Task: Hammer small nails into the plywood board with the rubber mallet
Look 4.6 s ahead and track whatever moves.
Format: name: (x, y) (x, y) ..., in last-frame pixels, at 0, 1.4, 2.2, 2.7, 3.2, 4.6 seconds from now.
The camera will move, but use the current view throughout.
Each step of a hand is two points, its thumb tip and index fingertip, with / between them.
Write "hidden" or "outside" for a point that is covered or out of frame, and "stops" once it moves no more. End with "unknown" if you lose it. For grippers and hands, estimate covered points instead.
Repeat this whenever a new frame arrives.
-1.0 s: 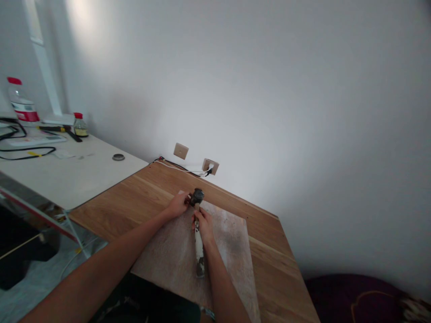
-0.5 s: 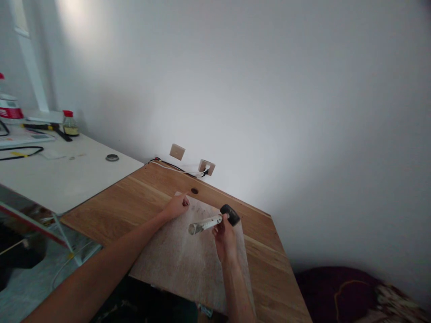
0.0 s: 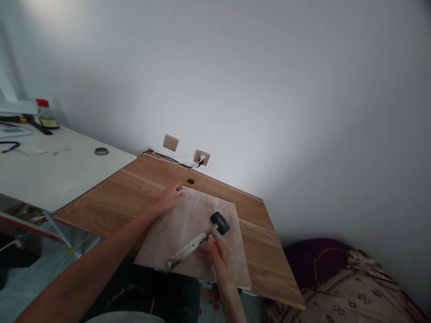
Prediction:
rubber mallet with white handle: (202, 238) (274, 268) (274, 268) (207, 242) (208, 237) (206, 223)
plywood board: (199, 231) (259, 249) (214, 228) (195, 220) (192, 220) (198, 217)
left hand: (182, 194)/(185, 188) (235, 289)/(241, 271) (182, 238)/(182, 239) (186, 236)/(188, 221) (185, 237)/(188, 223) (201, 187)/(198, 189)
right hand: (211, 242)/(209, 236) (304, 316)/(310, 304) (265, 289)/(259, 274) (222, 213)/(225, 211) (221, 216)/(228, 213) (226, 210)/(230, 209)

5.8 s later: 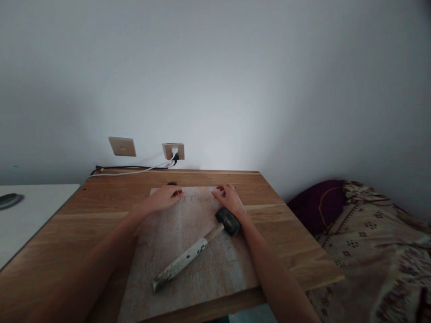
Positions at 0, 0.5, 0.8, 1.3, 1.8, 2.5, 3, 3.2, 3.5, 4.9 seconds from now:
left hand: (183, 194)/(180, 199) (171, 198)/(177, 200) (172, 196)/(178, 199) (176, 201)/(177, 201) (177, 199)/(178, 202) (181, 183)/(177, 187) (186, 199)/(187, 200) (188, 198)/(187, 200) (187, 197)/(185, 199) (198, 191)/(198, 194)
right hand: (213, 192)/(215, 190) (213, 191)/(216, 194) (217, 190)/(217, 192) (221, 185)/(220, 188) (212, 195)/(214, 196) (214, 196)/(216, 197) (227, 180)/(230, 185) (225, 185)/(225, 182) (223, 188)/(222, 184) (191, 190)/(187, 191)

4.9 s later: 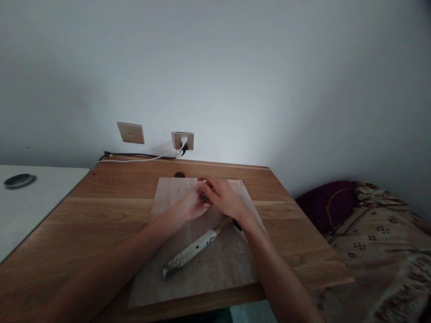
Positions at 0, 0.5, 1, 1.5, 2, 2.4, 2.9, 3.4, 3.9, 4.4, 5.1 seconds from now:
bunch of small nails: (203, 197) (188, 179) (187, 180) (188, 184) (188, 185) hidden hidden hidden (200, 194) (191, 183) (178, 173)
left hand: (208, 183)/(208, 186) (184, 166)/(188, 167) (179, 165)/(194, 164) (187, 173)/(195, 170) (192, 175)/(192, 177) (200, 182)/(200, 183) (199, 192)/(204, 188) (200, 181)/(195, 182) (204, 179)/(200, 183) (190, 166)/(198, 165) (178, 162)/(186, 157)
right hand: (202, 181)/(197, 182) (214, 187)/(214, 184) (217, 187)/(212, 187) (210, 189)/(210, 190) (212, 188)/(208, 188) (211, 188)/(207, 187) (210, 188)/(207, 187) (210, 187)/(207, 187) (201, 187)/(197, 182) (214, 176)/(207, 176) (212, 180)/(201, 181)

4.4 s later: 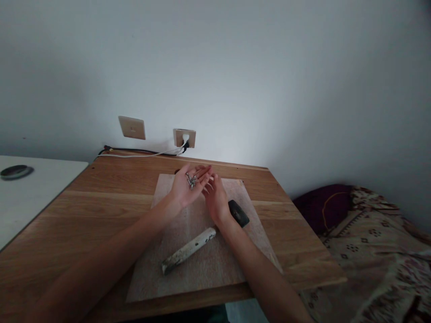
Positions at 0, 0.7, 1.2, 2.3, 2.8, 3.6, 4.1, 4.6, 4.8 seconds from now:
plywood board: (201, 223) (201, 223) (201, 223) (201, 223) (201, 223) (201, 223) (202, 224) (201, 225) (185, 225)
bunch of small nails: (192, 180) (179, 170) (189, 177) (215, 178) (211, 189) (203, 207) stops
left hand: (191, 163)/(200, 163) (180, 159)/(187, 153) (181, 156)/(197, 154) (188, 168)/(196, 168) (200, 167)/(204, 166) (218, 178)/(217, 192) (179, 203)/(179, 197) (144, 248)/(147, 232) (117, 242)/(124, 237)
right hand: (215, 173)/(208, 173) (213, 178)/(202, 178) (215, 174)/(201, 174) (222, 163)/(214, 174) (186, 169)/(184, 178) (267, 208)/(255, 204) (268, 252)/(268, 239) (263, 262)/(263, 243) (250, 263)/(249, 243)

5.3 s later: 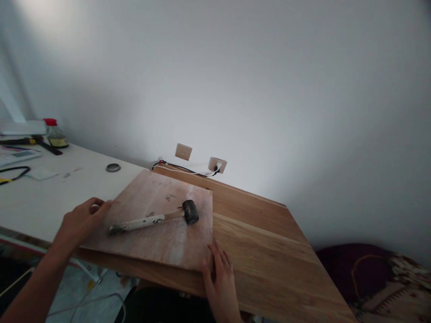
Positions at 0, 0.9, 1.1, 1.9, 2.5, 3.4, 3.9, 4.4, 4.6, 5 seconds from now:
rubber mallet with white handle: (160, 218) (160, 218) (160, 218) (160, 218) (276, 286) (280, 247) (279, 248) (288, 242) stops
plywood board: (166, 214) (172, 221) (190, 230) (233, 249) (230, 251) stops
left hand: (109, 200)/(106, 210) (126, 213)/(120, 217) unknown
right hand: (204, 264)/(207, 247) (216, 258)/(214, 250) (241, 265)/(240, 260) (294, 299)/(290, 290) (265, 266)/(255, 262) (260, 233)/(260, 236) (258, 229)/(259, 229) (263, 223)/(263, 225) (268, 224)/(266, 225) (271, 226)/(266, 226)

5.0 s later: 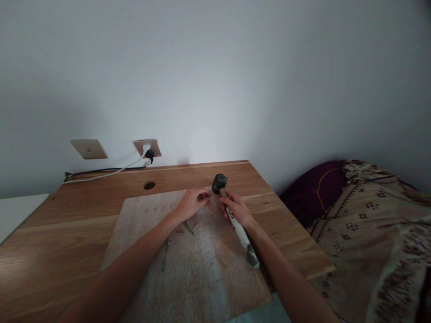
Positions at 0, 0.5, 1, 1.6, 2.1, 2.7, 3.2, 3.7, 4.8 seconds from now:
left hand: (206, 198)/(211, 197) (208, 199)/(212, 200) (207, 201)/(211, 194) (205, 201)/(211, 190) (204, 201)/(211, 190) (204, 202)/(211, 189) (203, 202)/(211, 189) (205, 201)/(210, 193) (183, 211)/(190, 212)
right hand: (219, 199)/(218, 198) (222, 199)/(220, 199) (222, 196)/(221, 202) (221, 200)/(219, 206) (220, 201)/(220, 208) (220, 201)/(219, 207) (218, 202)/(218, 206) (221, 196)/(221, 201) (221, 196)/(221, 201)

